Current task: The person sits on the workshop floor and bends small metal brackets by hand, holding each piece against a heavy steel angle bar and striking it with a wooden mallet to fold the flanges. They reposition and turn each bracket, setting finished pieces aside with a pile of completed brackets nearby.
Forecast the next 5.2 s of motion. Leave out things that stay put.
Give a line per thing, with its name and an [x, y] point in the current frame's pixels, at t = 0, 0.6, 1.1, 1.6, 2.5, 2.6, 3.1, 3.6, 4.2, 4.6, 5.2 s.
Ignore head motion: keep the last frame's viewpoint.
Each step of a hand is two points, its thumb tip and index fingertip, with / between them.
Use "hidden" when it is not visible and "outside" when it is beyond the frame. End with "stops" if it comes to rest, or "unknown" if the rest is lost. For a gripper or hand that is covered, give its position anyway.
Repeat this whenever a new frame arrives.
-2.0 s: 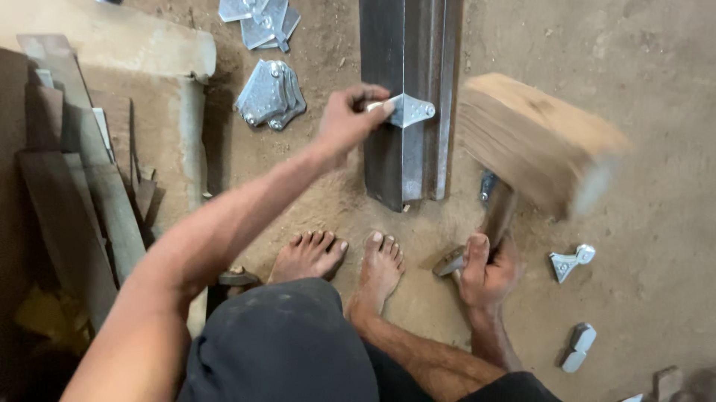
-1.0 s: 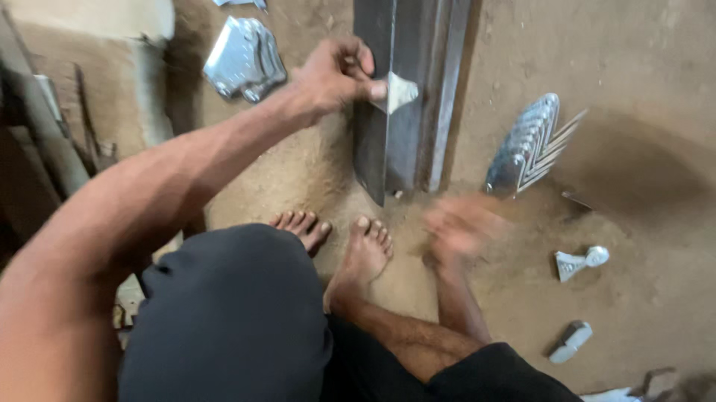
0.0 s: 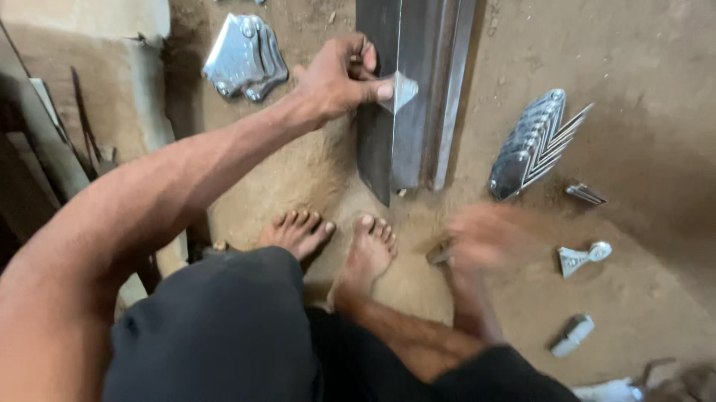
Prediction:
wooden mallet: [660, 212] [528, 205] [511, 161] [536, 127] [646, 333] [465, 126] [462, 228] [462, 241] stops
small metal bracket: [397, 92] [385, 85] [383, 106] [395, 106] [399, 110] [395, 112] [387, 106] [385, 240] [336, 145] [333, 217] [336, 207]
heavy steel bar: [412, 84] [412, 84] [412, 84] [412, 84] [412, 84] [412, 84] [412, 84] [407, 15] [378, 50] stops
left hand: [390, 93]/[365, 72] [419, 96]/[440, 65] [379, 110]/[374, 84] [387, 105]/[367, 79] [390, 111]/[366, 84] [390, 111]/[366, 83] [389, 116]/[379, 101] [386, 244]/[388, 230] [332, 149]/[334, 140] [328, 212]/[331, 224] [325, 202]/[315, 196]
right hand: [514, 225]/[491, 232] [456, 265]/[443, 269] [448, 239]/[436, 245] [454, 223]/[455, 220] [547, 284]/[525, 276] [443, 223]/[441, 232] [444, 278]/[469, 274] [434, 112]/[448, 133] [404, 166]/[429, 158] [343, 224]/[347, 219] [343, 210]/[346, 203]

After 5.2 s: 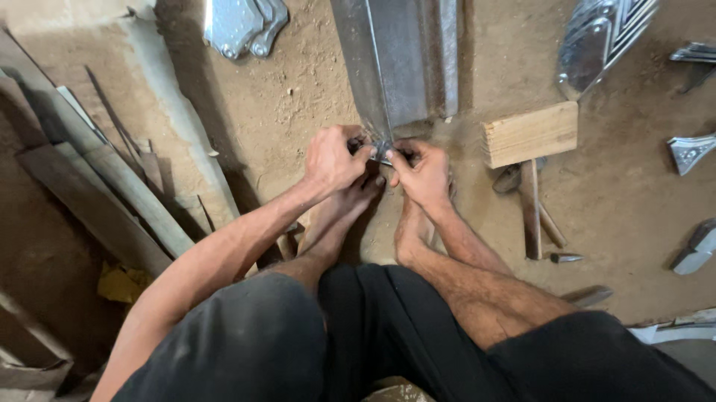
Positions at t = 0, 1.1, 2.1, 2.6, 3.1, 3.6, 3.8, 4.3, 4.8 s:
small metal bracket: [381, 153] [706, 56] outside stops
large metal bracket: [233, 22] [233, 22] [233, 22] outside outside outside outside outside outside
left hand: [369, 150]/[357, 147] [271, 70]/[265, 61] [236, 5]/outside outside outside outside outside outside outside
right hand: [390, 155]/[392, 148] outside [547, 163]/[578, 153] [536, 170]/[559, 156] outside [626, 102]/[613, 84] [654, 61]/[624, 68] [663, 19]/[635, 27] outside/[693, 156]

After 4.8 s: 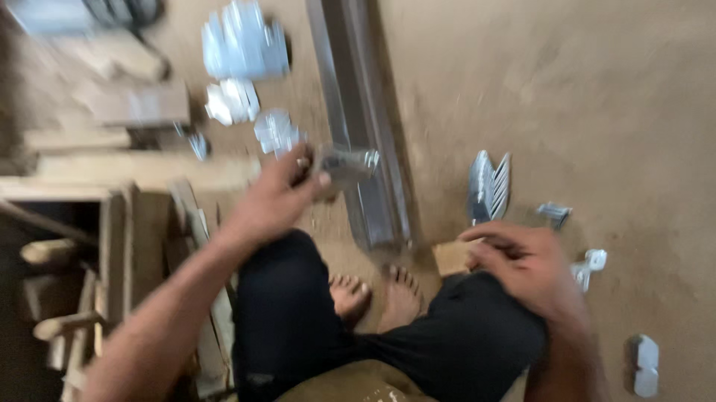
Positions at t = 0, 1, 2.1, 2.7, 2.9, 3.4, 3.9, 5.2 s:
wooden mallet: [454, 258] [519, 248] [439, 209] [505, 175] [494, 181] [463, 164] [524, 232] [436, 194]
large metal bracket: [345, 165] [330, 177] [351, 189] [352, 188] [352, 188] [351, 187] [351, 188] [345, 206]
left hand: [324, 178]/[319, 162] [333, 185]/[330, 172] [355, 197]/[356, 190] [356, 197]/[357, 188] [357, 195]/[358, 187] [357, 195]/[357, 185] [358, 193]/[358, 184] [344, 209]/[347, 203]
right hand: [478, 250]/[471, 241] [486, 303]/[485, 299] [422, 267]/[428, 262] [468, 256]/[456, 259] [432, 246]/[435, 245] [447, 251]/[450, 255] [451, 263]/[442, 260] [404, 235]/[413, 223]

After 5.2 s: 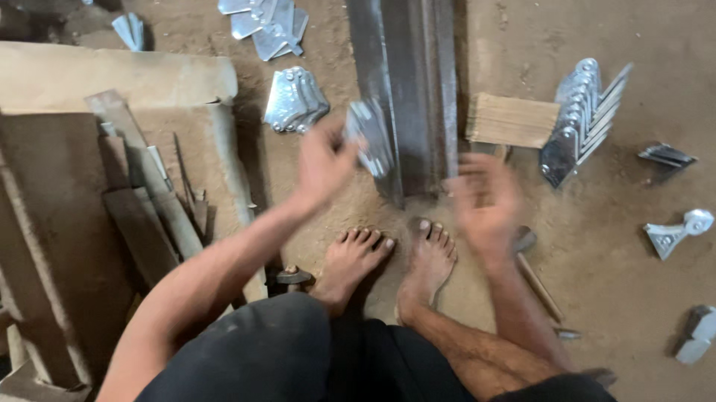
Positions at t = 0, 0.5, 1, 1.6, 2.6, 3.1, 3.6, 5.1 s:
wooden mallet: [512, 123] [537, 120] [606, 144] [504, 89] [515, 155] [493, 162] [494, 160] [657, 168]
large metal bracket: [368, 138] [384, 114] [387, 112] [388, 113] [385, 112] [420, 196] [373, 119] [386, 120]
left hand: [364, 141]/[369, 130] [378, 118]/[387, 107] [381, 115]/[390, 102] [381, 113]/[388, 96] [381, 112]/[386, 92] [392, 192]/[400, 161] [370, 122]/[375, 109] [385, 120]/[389, 103]
right hand: [451, 183]/[467, 165] [508, 221]/[526, 206] [514, 238]/[508, 215] [478, 215]/[485, 206] [490, 226]/[509, 220] [431, 203]/[428, 197] [486, 226]/[502, 219] [541, 241]/[517, 226]

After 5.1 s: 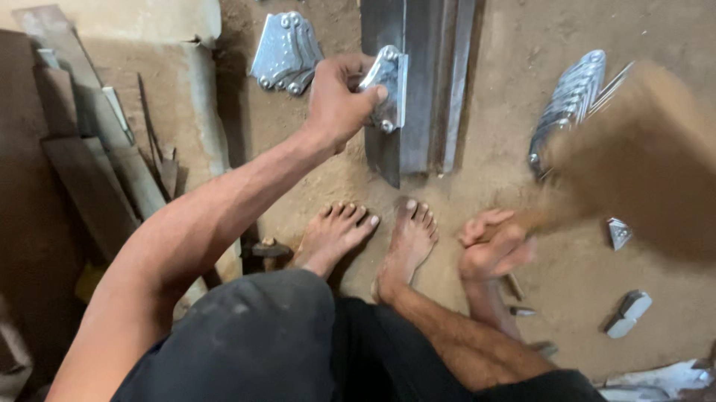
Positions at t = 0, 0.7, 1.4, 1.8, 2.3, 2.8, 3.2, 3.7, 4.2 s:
wooden mallet: [638, 168] [524, 126] [505, 132] [505, 132] [505, 132] [543, 133] [502, 100] [507, 103] [682, 158]
large metal bracket: [386, 88] [445, 155] [420, 127] [422, 118] [405, 70] [405, 70] [400, 67] [406, 66] [410, 64]
left hand: [386, 88]/[391, 69] [409, 164]/[442, 130] [394, 127]/[403, 121] [395, 116]/[406, 112] [380, 68]/[390, 64] [378, 70]/[386, 65] [382, 65]/[390, 64] stops
right hand: [519, 227]/[498, 211] [471, 197]/[498, 184] [432, 144]/[427, 141] [436, 133]/[432, 129] [482, 155]/[516, 141] [496, 225]/[522, 211] [480, 213]/[490, 210] [477, 200]/[491, 197] [523, 226]/[524, 212]

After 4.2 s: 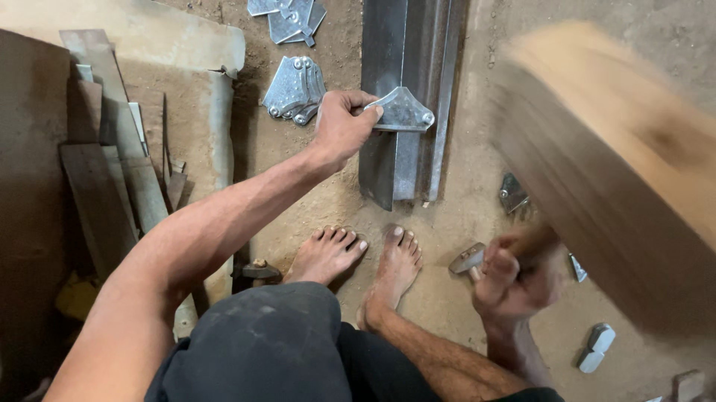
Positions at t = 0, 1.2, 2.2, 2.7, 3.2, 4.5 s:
wooden mallet: [615, 179] [494, 166] [553, 134] [537, 113] [569, 154] [561, 180]
large metal bracket: [401, 111] [399, 112] [400, 111] [404, 115] [399, 118] [391, 121]
left hand: [379, 109]/[385, 107] [379, 108]/[382, 105] [392, 103]/[390, 92] [404, 103]/[387, 87] [397, 111]/[381, 97] [412, 82]/[406, 60]
right hand: [502, 243]/[501, 233] [468, 245]/[476, 240] [486, 229]/[481, 232] [499, 225]/[491, 229] [448, 207]/[443, 220] [483, 250]/[467, 255]

